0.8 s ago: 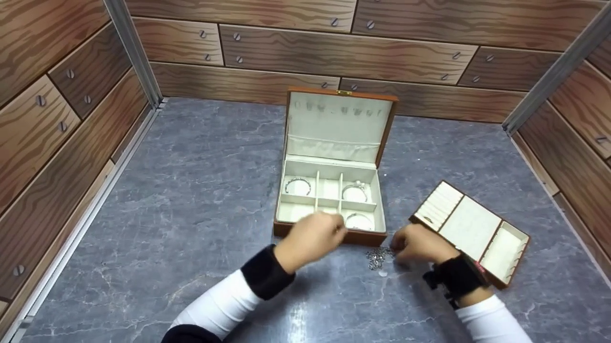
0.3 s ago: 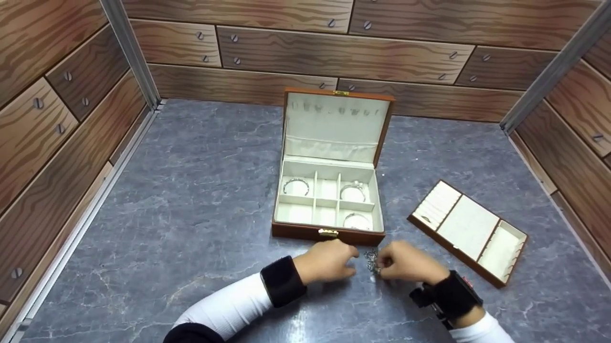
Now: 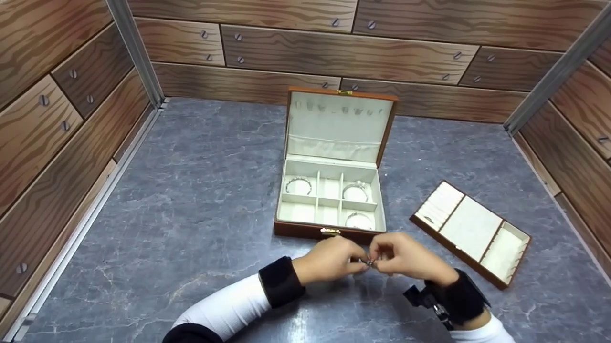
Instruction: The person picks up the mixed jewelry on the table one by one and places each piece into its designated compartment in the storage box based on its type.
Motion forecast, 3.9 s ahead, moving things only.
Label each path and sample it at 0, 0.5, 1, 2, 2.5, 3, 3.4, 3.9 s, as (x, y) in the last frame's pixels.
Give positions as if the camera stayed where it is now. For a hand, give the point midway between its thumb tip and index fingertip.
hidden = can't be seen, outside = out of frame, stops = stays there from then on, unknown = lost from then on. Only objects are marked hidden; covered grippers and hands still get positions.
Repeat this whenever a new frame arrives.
silver chain necklace: (370, 263) (350, 246) (337, 251) (337, 203) (352, 136) (341, 133) (344, 135) (343, 141)
left hand: (375, 268) (363, 230) (353, 204) (357, 174) (360, 100) unknown

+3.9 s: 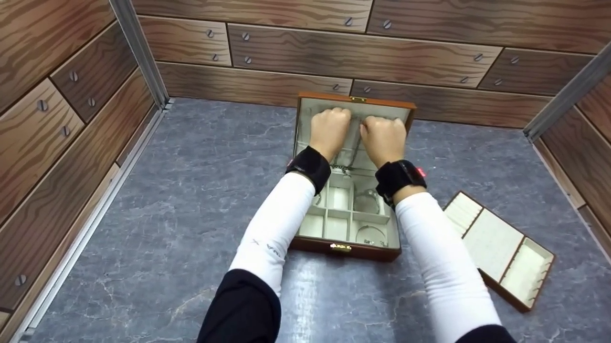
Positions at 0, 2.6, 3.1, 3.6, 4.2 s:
cream-lined jewelry tray: (493, 247) hidden (492, 232) (417, 216) (340, 207)

